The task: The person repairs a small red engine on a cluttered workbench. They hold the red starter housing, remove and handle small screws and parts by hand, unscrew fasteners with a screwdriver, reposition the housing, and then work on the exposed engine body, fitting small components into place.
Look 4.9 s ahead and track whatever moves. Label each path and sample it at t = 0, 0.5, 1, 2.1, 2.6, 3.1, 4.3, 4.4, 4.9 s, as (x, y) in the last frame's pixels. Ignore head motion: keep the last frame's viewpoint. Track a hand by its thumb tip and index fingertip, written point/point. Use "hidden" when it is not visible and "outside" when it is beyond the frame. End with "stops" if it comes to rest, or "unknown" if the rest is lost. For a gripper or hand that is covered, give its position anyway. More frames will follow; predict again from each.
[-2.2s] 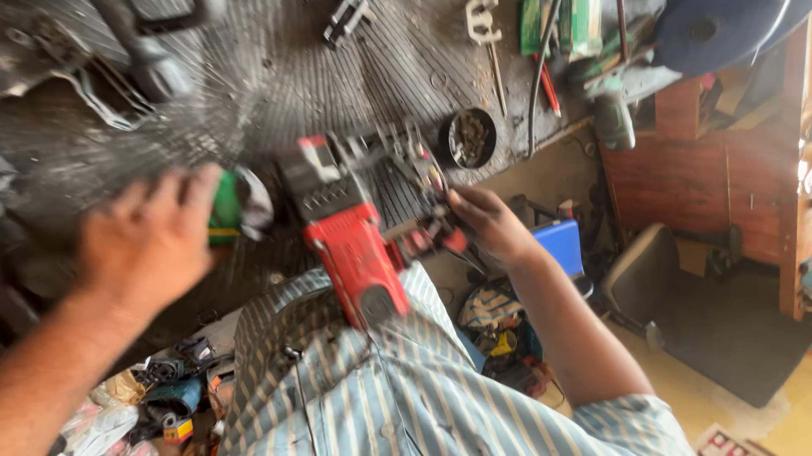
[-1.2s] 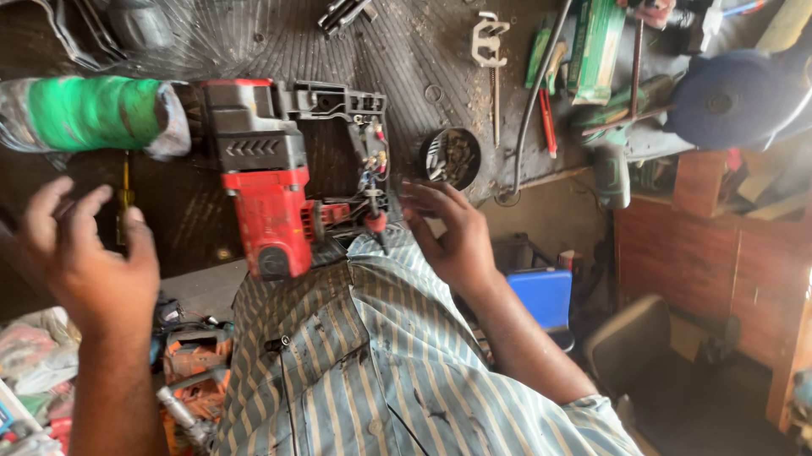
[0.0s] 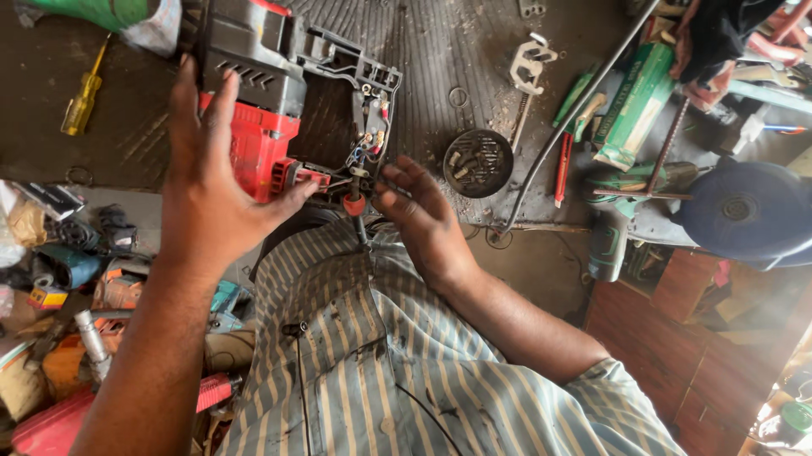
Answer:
red and black power tool with green-wrapped nose: (251, 106) (253, 111) (243, 107) (234, 98) (238, 97) (243, 100) (250, 94) (248, 93) (254, 102)
left hand: (307, 184)/(222, 76) (301, 177)/(230, 82) (298, 182)/(229, 83) (276, 160)/(228, 79) (272, 156)/(225, 77) (271, 153)/(227, 76) (272, 148)/(234, 80) (271, 146)/(247, 97) (361, 152)/(361, 156)
right hand: (384, 203)/(396, 159) (373, 164)/(347, 154) (354, 204)/(355, 153) unknown

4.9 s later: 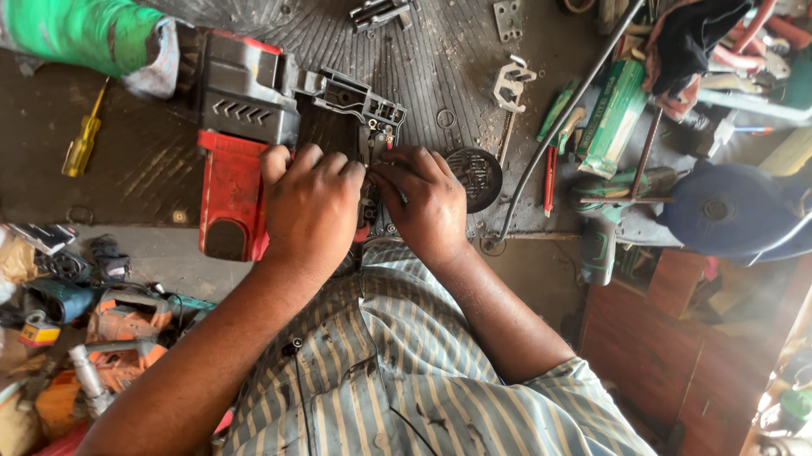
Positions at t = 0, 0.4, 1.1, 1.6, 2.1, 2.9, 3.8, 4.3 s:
red and black power tool with green-wrapped nose: (245, 136) (252, 131) (252, 131) (252, 131) (252, 131) (240, 114) (237, 113) (254, 223)
large pink-handled screwdriver: hidden hidden outside outside outside (433, 145) stops
left hand: (351, 176)/(352, 180) (299, 195)/(275, 204) outside outside unknown
right hand: (378, 180)/(378, 166) (399, 206)/(409, 208) (414, 195)/(420, 194) (412, 226)/(414, 224) (408, 229)/(463, 198) (500, 148)/(480, 95) (503, 125)/(454, 108) (446, 150)/(417, 144)

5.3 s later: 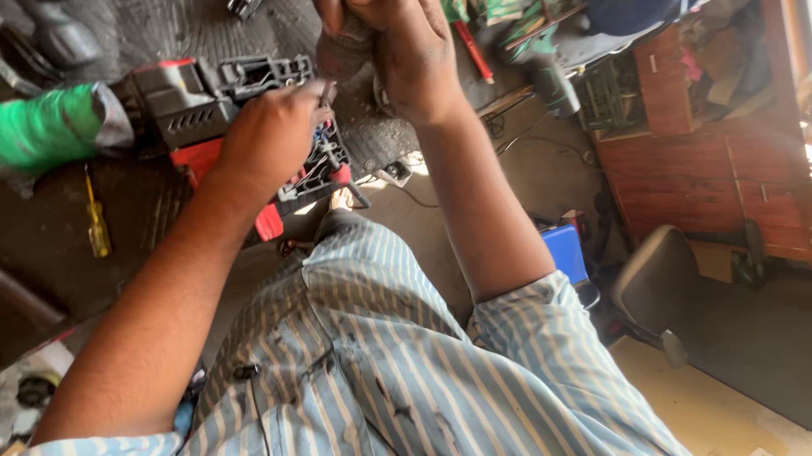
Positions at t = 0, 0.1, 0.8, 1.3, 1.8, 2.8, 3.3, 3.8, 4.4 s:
large pink-handled screwdriver: (343, 53) (353, 50) (380, 33) (353, 69) (343, 56) (351, 11) (335, 22) (335, 34) (335, 34)
left hand: (329, 95)/(334, 76) (331, 96)/(341, 63) (327, 126)/(336, 117) (331, 122)/(330, 107) (322, 128)/(322, 110) (302, 130)/(301, 123) (288, 118)/(286, 112) (300, 142)/(296, 145) (319, 166)/(312, 159)
right hand: outside/(362, 22) outside/(361, 13) (367, 85)/(333, 35) (330, 106)/(334, 82) (326, 109)/(323, 101) (360, 49)/(361, 1) (342, 104)/(341, 29) (329, 151)/(317, 118) (332, 170)/(327, 149)

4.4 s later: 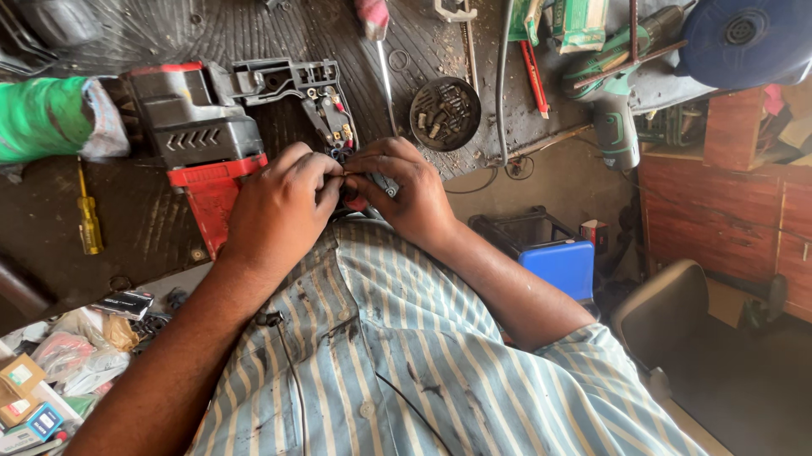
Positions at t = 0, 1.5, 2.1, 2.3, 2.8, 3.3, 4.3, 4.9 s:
left hand: (336, 182)/(329, 173) (335, 180)/(336, 181) (334, 179)/(344, 168) (342, 178)/(344, 168) (353, 178)/(348, 160) (334, 162)/(321, 153) (334, 165)/(321, 156) (349, 168)/(333, 149)
right hand: (350, 188)/(348, 165) (384, 187)/(386, 206) (376, 184)/(363, 167) (373, 179)/(380, 155) (367, 172)/(368, 168) (340, 167)/(345, 157) (352, 181)/(352, 157) (355, 168)/(358, 158)

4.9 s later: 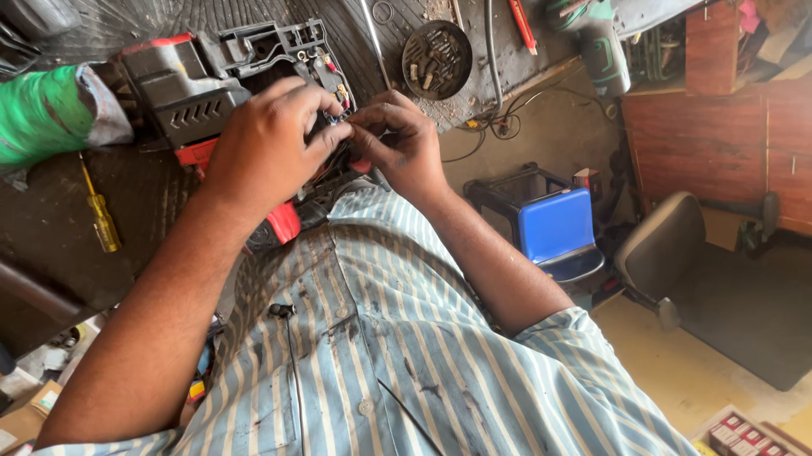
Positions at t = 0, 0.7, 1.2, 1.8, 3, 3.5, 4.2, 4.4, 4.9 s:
left hand: (347, 130)/(328, 113) (339, 126)/(327, 122) (336, 120)/(323, 114) (338, 128)/(325, 122) (347, 125)/(333, 112) (330, 124)/(315, 117) (312, 128)/(309, 131) (312, 136)/(305, 137) (329, 152)/(315, 154)
right hand: (352, 131)/(353, 121) (347, 131)/(352, 126) (351, 141)/(354, 100) (349, 134)/(350, 129) (353, 131)/(353, 125) (355, 126)/(358, 120) (359, 132)/(342, 110) (364, 139)/(345, 118) (354, 165)/(347, 152)

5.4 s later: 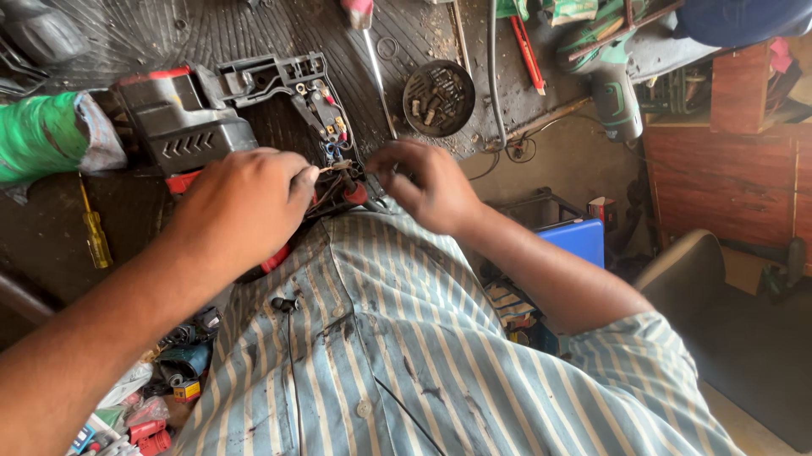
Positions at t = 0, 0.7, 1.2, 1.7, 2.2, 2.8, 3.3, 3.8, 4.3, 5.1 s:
small brass screw: hidden hidden hidden hidden (333, 224) (374, 188) (357, 168) (354, 165) (359, 171) (346, 162)
left hand: (316, 177)/(305, 180) (308, 181)/(298, 187) (307, 170)/(305, 172) (305, 204)/(314, 197) (316, 230)/(326, 212) (369, 204)/(375, 193) (361, 181)/(361, 169) (357, 179)/(355, 167) (358, 184)/(353, 174) (348, 171)/(337, 160)
right hand: (391, 180)/(371, 175) (357, 188)/(334, 164) (367, 171)/(358, 185) (378, 189)/(376, 170) (352, 211)/(347, 185) (384, 196)/(374, 185) (374, 171)/(361, 165) (372, 172)/(356, 159) (370, 174)/(363, 162) (365, 162)/(354, 154)

